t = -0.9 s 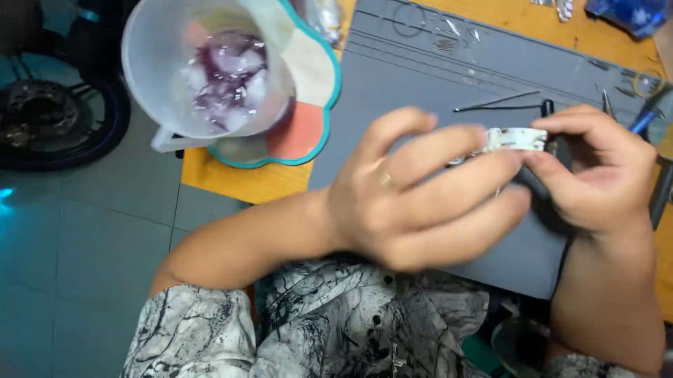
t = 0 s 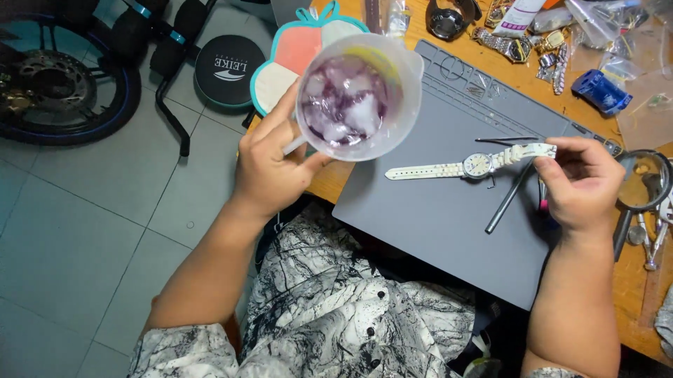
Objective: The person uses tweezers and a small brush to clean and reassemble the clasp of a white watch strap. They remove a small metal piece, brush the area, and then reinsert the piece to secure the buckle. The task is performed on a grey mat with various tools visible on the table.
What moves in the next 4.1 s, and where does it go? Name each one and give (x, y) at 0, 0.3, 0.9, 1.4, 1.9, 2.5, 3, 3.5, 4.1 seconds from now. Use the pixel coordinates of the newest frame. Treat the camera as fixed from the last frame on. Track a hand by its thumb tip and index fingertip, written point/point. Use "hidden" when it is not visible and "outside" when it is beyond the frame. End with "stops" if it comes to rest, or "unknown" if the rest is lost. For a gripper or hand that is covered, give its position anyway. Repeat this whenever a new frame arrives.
clear plastic measuring jug with iced purple drink: (355, 100) (394, 184) (440, 226) (505, 248) (570, 268) (614, 288) (588, 277) (369, 140) (304, 71)
wristwatch with white strap: (477, 165) (487, 157) (472, 164) (509, 157) (479, 160) (520, 156) (516, 157) (466, 166) (475, 166)
left hand: (338, 142)/(326, 126) (356, 213)/(349, 185) (379, 246)/(337, 235) (401, 243)/(372, 252) (405, 289)/(471, 241) (457, 368)/(484, 342) (434, 309)/(435, 285) (342, 178)/(333, 145) (280, 125)/(245, 95)
right hand: (538, 154)/(550, 143) (527, 151)/(539, 138) (529, 162)/(542, 142) (526, 162)/(537, 145) (524, 165)/(533, 146) (522, 174)/(531, 147) (521, 170)/(528, 150) stops

